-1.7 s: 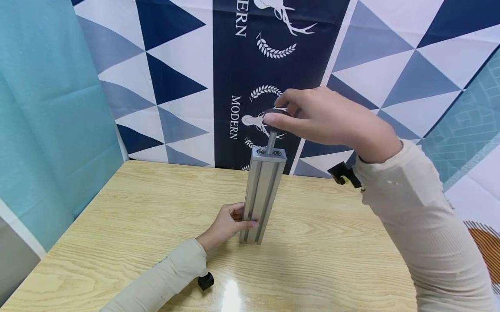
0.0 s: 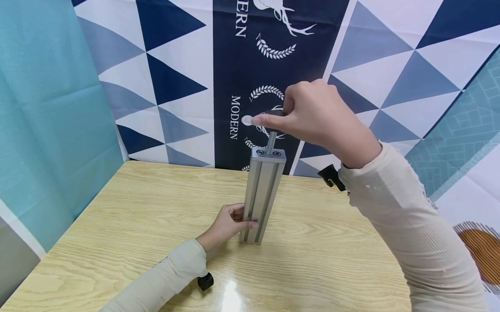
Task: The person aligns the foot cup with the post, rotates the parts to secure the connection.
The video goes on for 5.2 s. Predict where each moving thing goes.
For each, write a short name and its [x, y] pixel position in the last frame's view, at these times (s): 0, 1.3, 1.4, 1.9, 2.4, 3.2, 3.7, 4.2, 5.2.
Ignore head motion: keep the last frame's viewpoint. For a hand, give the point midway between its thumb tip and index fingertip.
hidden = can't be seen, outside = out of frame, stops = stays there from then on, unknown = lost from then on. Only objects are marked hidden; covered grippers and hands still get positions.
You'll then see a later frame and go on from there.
right hand: [284, 126] [282, 118] [281, 119] [280, 124] [281, 118] [280, 116] [277, 122] [279, 120] [283, 118]

